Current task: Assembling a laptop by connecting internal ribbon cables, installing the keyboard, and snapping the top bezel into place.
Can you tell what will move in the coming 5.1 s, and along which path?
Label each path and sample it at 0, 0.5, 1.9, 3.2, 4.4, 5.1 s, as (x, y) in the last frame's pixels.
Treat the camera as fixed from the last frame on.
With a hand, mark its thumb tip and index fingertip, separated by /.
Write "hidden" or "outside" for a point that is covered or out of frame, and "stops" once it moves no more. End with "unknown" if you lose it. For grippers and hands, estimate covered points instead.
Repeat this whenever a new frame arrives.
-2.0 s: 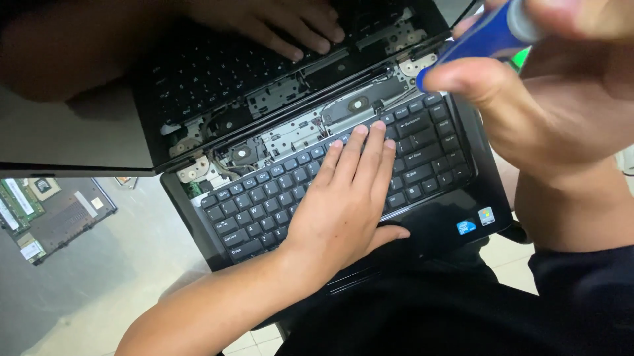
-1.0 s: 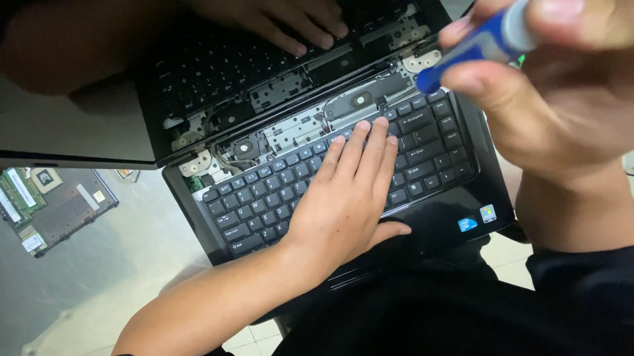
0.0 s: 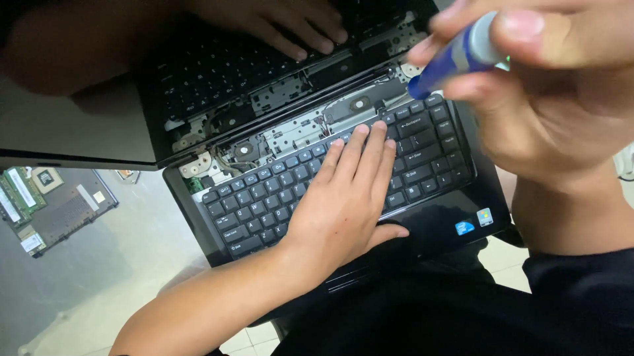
blue-handled screwdriver: (446, 65) (461, 62) hidden hidden (594, 4) (506, 46)
left hand: (409, 235)/(390, 141) (410, 234)/(392, 141) (409, 205)/(401, 132) (414, 197)/(401, 127) (379, 163)/(373, 143) (352, 148)/(357, 137)
right hand: (449, 79)/(519, 26) (440, 89)/(538, 27) unknown

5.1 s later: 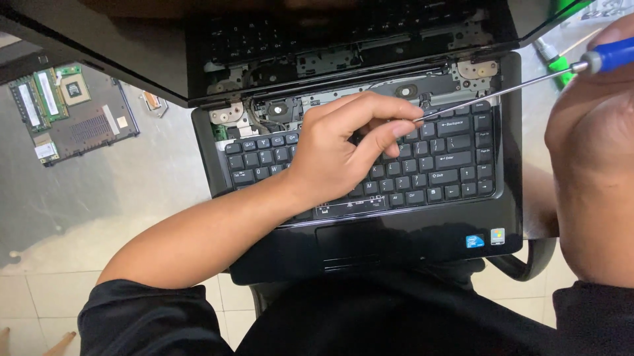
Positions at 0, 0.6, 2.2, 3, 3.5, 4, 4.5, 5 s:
blue-handled screwdriver: (584, 65) (559, 119) hidden hidden (475, 138) (452, 138) (418, 137) (340, 102)
left hand: (404, 127)/(414, 117) (374, 92)/(403, 103) (394, 242)/(424, 175) (292, 208)/(271, 146) (281, 191)/(264, 128) (281, 182)/(258, 127) (280, 182)/(271, 128) (284, 184)/(271, 128)
right hand: outside/(597, 54) (597, 86)/outside unknown

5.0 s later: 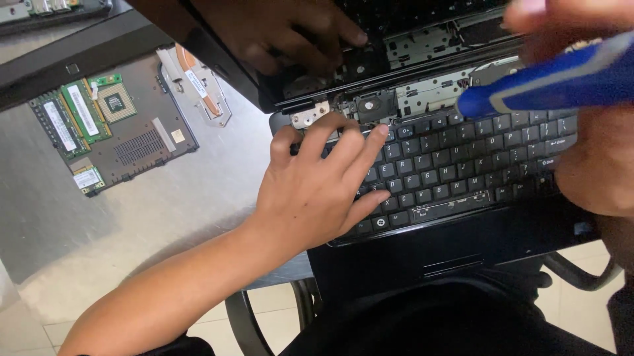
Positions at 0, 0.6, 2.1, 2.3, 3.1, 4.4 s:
blue-handled screwdriver: (515, 91) (530, 94) (508, 103) (515, 103) hidden (534, 80)
left hand: (382, 189)/(377, 128) (389, 203)/(389, 141) (405, 292)/(406, 178) (405, 291)/(405, 179) (408, 288)/(408, 177) (410, 287)/(409, 178)
right hand: (623, 92)/(536, 27) (520, 115)/outside (582, 120)/(509, 58) (576, 91)/(515, 28) unknown

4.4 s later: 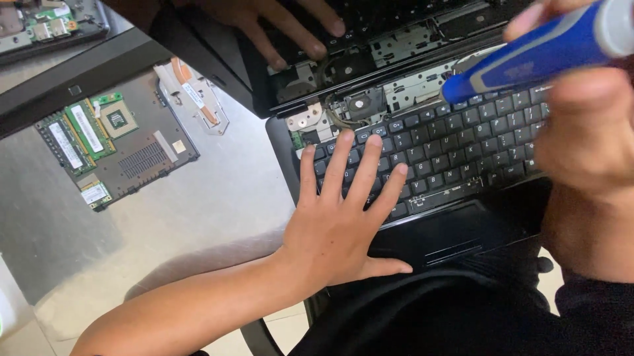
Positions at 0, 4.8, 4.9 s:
black Inspiron top bezel strip: (73, 88) (73, 88) (82, 78)
left hand: (413, 275)/(404, 169) (124, 158)/(118, 136) (29, 131)/outside

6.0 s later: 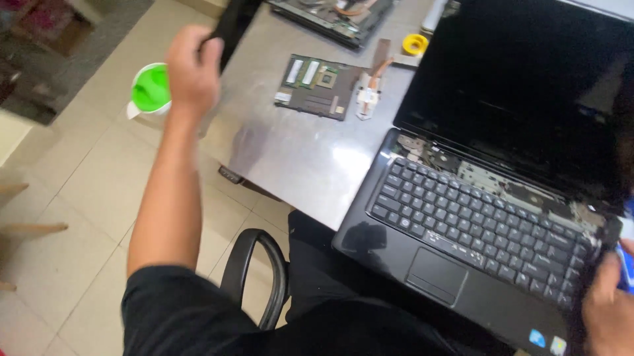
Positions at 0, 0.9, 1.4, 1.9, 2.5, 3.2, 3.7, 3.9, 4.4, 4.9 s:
black Inspiron top bezel strip: (236, 20) (551, 193) (512, 182) (492, 185) (494, 180) stops
left hand: (217, 40)/(216, 43) (467, 147)/(484, 127) (411, 136)/(412, 123) (408, 136)/(412, 128) (414, 141)/(414, 128) (419, 141)/(414, 126) (406, 136)/(406, 131) (408, 138)/(403, 118) (400, 93)/(396, 85) (410, 92)/(412, 96)
right hand: (612, 258)/(623, 241) outside outside (609, 228)/(594, 226) (590, 212)/(614, 206) (591, 216)/(619, 203) (595, 216)/(619, 200) (597, 207)/(619, 201) outside outside

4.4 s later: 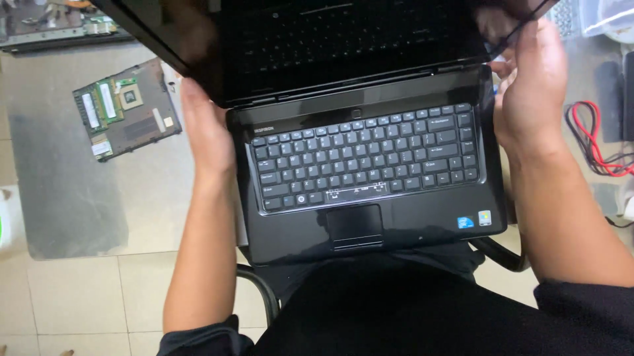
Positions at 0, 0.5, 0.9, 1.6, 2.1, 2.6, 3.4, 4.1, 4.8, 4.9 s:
left hand: (187, 89)/(191, 70) (195, 82)/(214, 72) (191, 68)/(212, 99) (204, 60)/(215, 59) (260, 98)/(232, 76) (273, 117)/(220, 66) (247, 137)/(229, 115) (234, 142)/(239, 131) (239, 142)/(229, 123) (245, 145)/(230, 123)
right hand: (533, 20)/(513, 22) (528, 20)/(502, 21) (517, 23)/(505, 6) outside/(472, 20) (448, 66)/(480, 18) (465, 91)/(494, 19) (481, 96)/(491, 76) (465, 103)/(455, 94) (443, 104)/(456, 72) (442, 104)/(455, 71)

